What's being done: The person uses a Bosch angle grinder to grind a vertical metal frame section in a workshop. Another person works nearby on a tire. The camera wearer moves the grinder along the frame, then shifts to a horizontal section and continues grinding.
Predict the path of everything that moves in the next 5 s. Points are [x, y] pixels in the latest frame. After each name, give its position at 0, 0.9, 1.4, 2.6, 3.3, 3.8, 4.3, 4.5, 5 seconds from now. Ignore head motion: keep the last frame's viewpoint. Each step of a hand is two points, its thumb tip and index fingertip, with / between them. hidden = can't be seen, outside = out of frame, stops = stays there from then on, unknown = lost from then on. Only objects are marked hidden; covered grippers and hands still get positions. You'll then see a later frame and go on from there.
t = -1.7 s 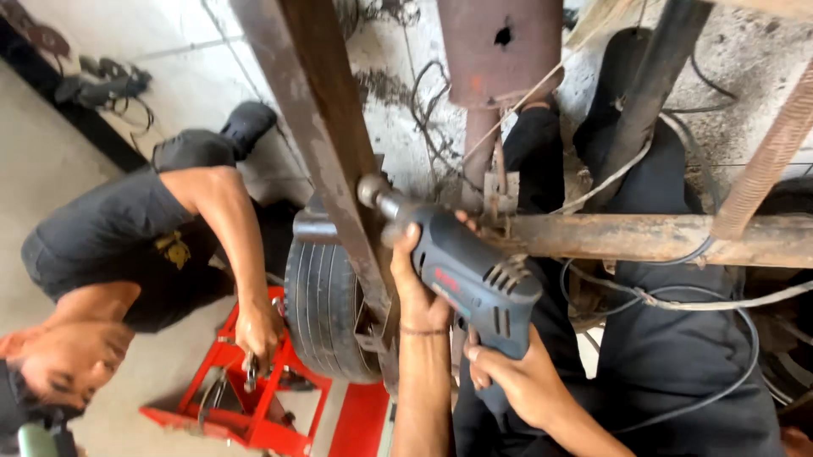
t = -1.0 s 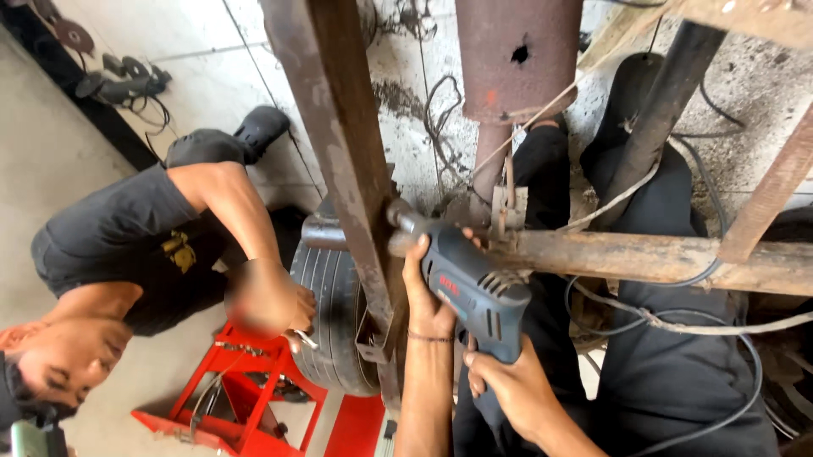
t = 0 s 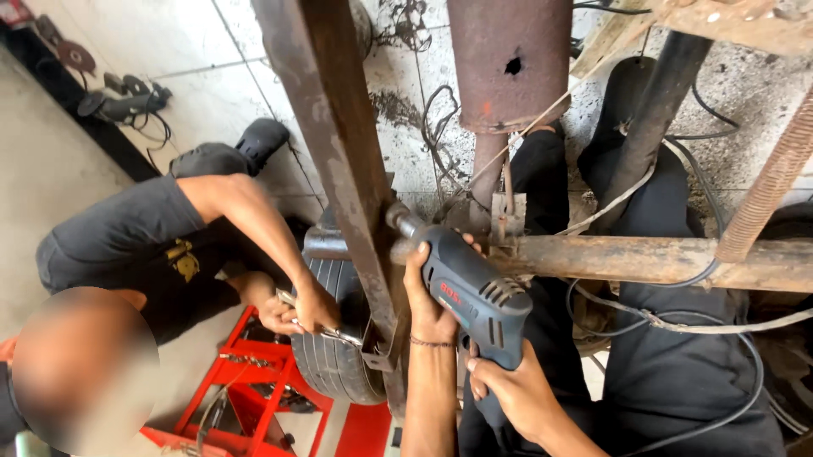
blue-gray Bosch drill with grinding attachment: [467, 286] [472, 270] [474, 274] [495, 267] [479, 256] [466, 234] [459, 221] [458, 238] [453, 200]
left hand: [420, 246]/[457, 234] [420, 228]/[457, 219] [424, 232]/[459, 222] [450, 223]/[494, 213] [428, 204]/[464, 198] [421, 182]/[457, 181] [414, 168]/[449, 164] [414, 187]/[450, 183] [409, 145]/[450, 143]
right hand: [469, 365]/[471, 357] [467, 349]/[470, 340] [469, 352]/[469, 342] [505, 349]/[489, 308] [474, 330]/[478, 316] [457, 302]/[464, 296] [454, 290]/[463, 287] [453, 306]/[461, 296] [449, 274]/[459, 269]

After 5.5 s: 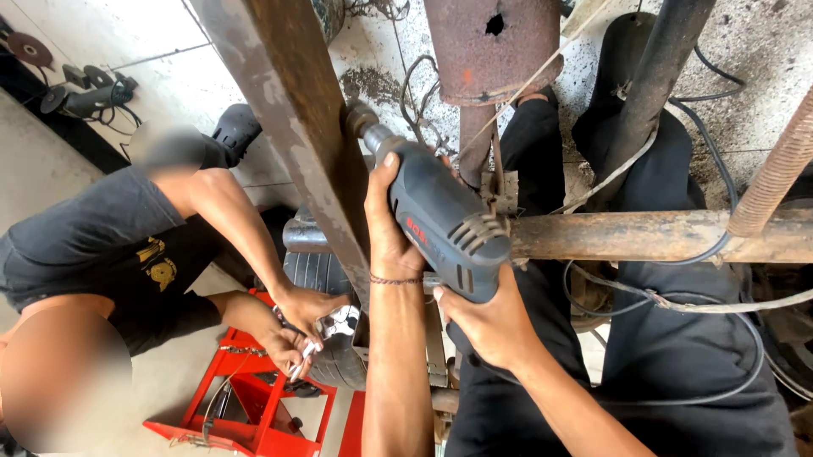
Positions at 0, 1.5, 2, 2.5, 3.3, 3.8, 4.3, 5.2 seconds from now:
blue-gray Bosch drill with grinding attachment: [438, 213] [438, 178] [440, 211] [420, 95] [411, 60] outside [425, 70] [439, 210]
left hand: [388, 159]/[429, 153] [385, 120]/[426, 122] [393, 157]/[434, 153] [356, 19]/[409, 25] outside outside outside [386, 160]/[432, 153]
right hand: [440, 292]/[460, 260] [437, 257]/[445, 252] [441, 282]/[456, 262] [418, 193]/[430, 186] [413, 162]/[422, 141] [405, 112]/[417, 95] [423, 174]/[435, 160] [444, 284]/[456, 263]

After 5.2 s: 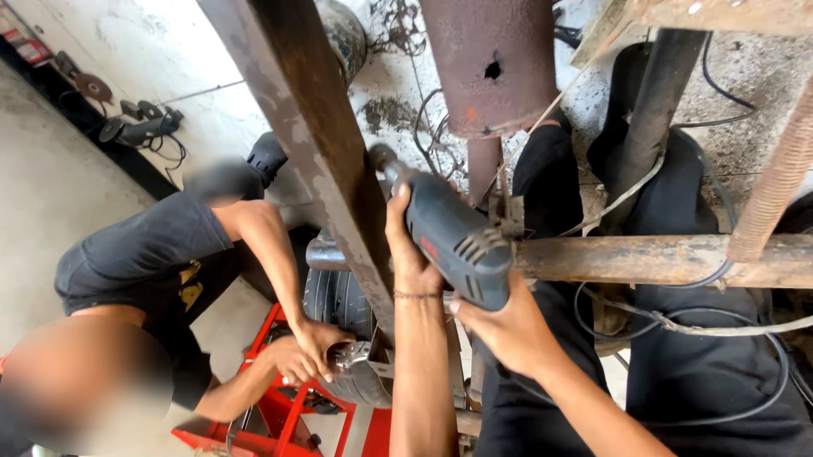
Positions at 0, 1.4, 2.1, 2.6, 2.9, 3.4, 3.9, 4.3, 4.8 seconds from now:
blue-gray Bosch drill with grinding attachment: [448, 235] [475, 232] [475, 244] [476, 226] [474, 205] [474, 204] [465, 215] [455, 231] [455, 230]
left hand: [399, 191]/[442, 182] [418, 197]/[449, 192] [420, 217]/[452, 210] [417, 192]/[446, 189] [412, 166]/[441, 163] [411, 161]/[447, 157] [406, 168]/[442, 163] [397, 186]/[432, 176] [401, 182]/[433, 176]
right hand: [454, 306]/[465, 286] [499, 300]/[504, 298] [500, 304]/[508, 305] [498, 292]/[495, 284] [492, 277]/[496, 273] [486, 282]/[489, 276] [477, 289]/[480, 283] [466, 305]/[469, 287] [462, 308]/[468, 292]

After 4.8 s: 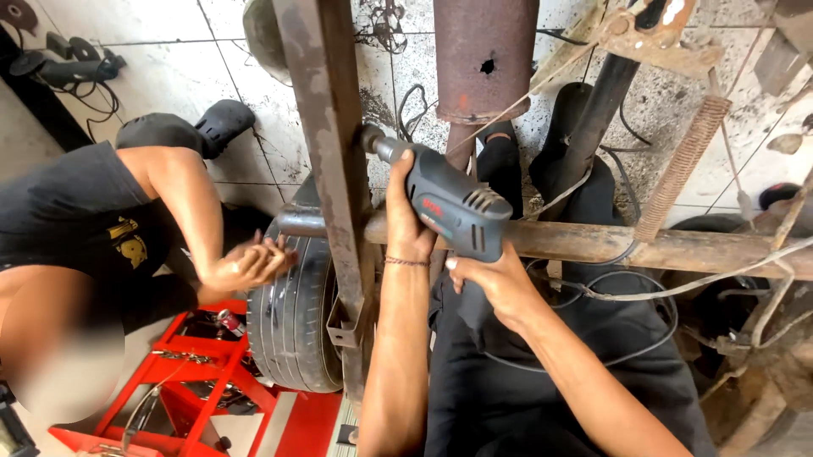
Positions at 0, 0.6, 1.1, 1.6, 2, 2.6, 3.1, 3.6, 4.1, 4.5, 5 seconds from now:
blue-gray Bosch drill with grinding attachment: [447, 201] [461, 212] [472, 211] [484, 200] [485, 193] [482, 187] [477, 171] [484, 186] [479, 184] [477, 183] [468, 184]
left hand: [404, 155]/[428, 157] [415, 163]/[436, 170] [429, 159]/[447, 167] [445, 157]/[456, 160] [444, 154]/[453, 159] [442, 144]/[450, 154] [441, 124]/[447, 137] [444, 142]/[451, 149] [446, 140]/[455, 144] [445, 138]/[461, 143] [431, 141]/[454, 142]
right hand: [450, 264]/[455, 252] [461, 273]/[463, 266] [472, 268]/[471, 259] [496, 244]/[470, 233] [500, 234]/[474, 233] [493, 233]/[465, 229] [489, 216]/[471, 214] [494, 230]/[474, 222] [488, 225]/[470, 217] [477, 234]/[475, 232] [468, 245]/[467, 236]

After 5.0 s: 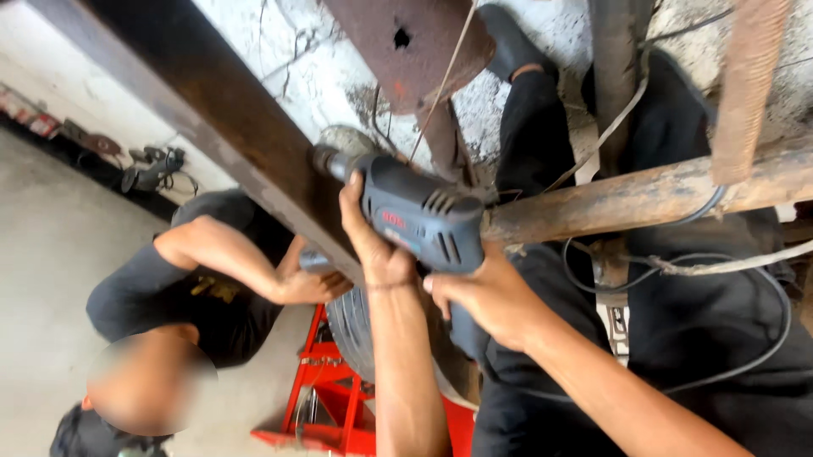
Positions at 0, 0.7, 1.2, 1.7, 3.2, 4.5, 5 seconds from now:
blue-gray Bosch drill with grinding attachment: [414, 211] [355, 175] [355, 210] [342, 200] [296, 194] [382, 279] [377, 227]
left hand: [352, 178]/[390, 161] [276, 145]/[329, 116] [283, 187]/[330, 147] [270, 173]/[321, 129] [196, 173]/[260, 104] [279, 248]/[337, 201] [275, 187]/[336, 155]
right hand: [430, 286]/[428, 275] [389, 263]/[393, 243] [392, 290]/[391, 259] [380, 285]/[380, 259] [349, 290]/[353, 265] [426, 383]/[424, 328] [409, 319]/[412, 309]

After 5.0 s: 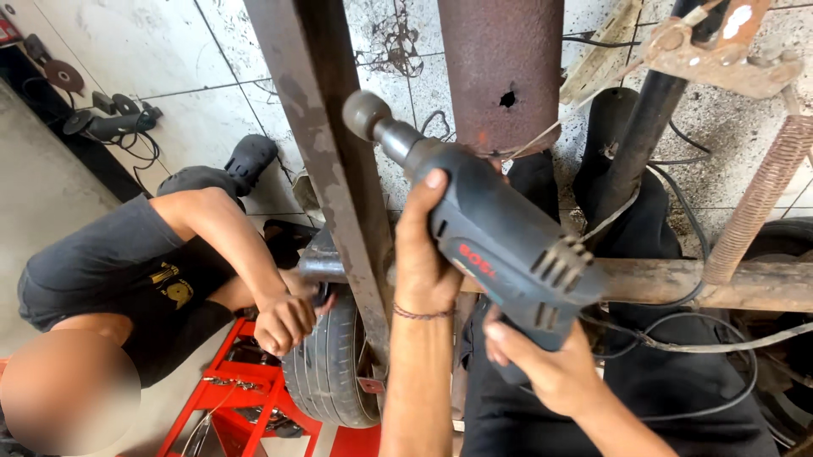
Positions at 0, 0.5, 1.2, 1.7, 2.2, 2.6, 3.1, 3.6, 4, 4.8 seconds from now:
blue-gray Bosch drill with grinding attachment: [498, 239] [464, 226] [467, 260] [466, 192] [464, 222] [471, 138] [469, 171] [469, 110] [478, 104] [474, 75]
left hand: [434, 176]/[479, 165] [405, 162]/[442, 149] [411, 199]/[444, 185] [403, 118]/[441, 111] [417, 157]/[444, 151] [416, 48]/[446, 47] [427, 98]/[450, 102] [423, 20]/[457, 33] [429, 10]/[462, 23] outside
right hand: [493, 330]/[491, 323] [458, 314]/[463, 307] [463, 337]/[468, 336] [456, 281]/[462, 275] [456, 297]/[462, 290] [452, 227]/[459, 221] [454, 241]/[457, 241] [447, 199]/[459, 190] [456, 197]/[461, 191] [445, 175]/[451, 171]

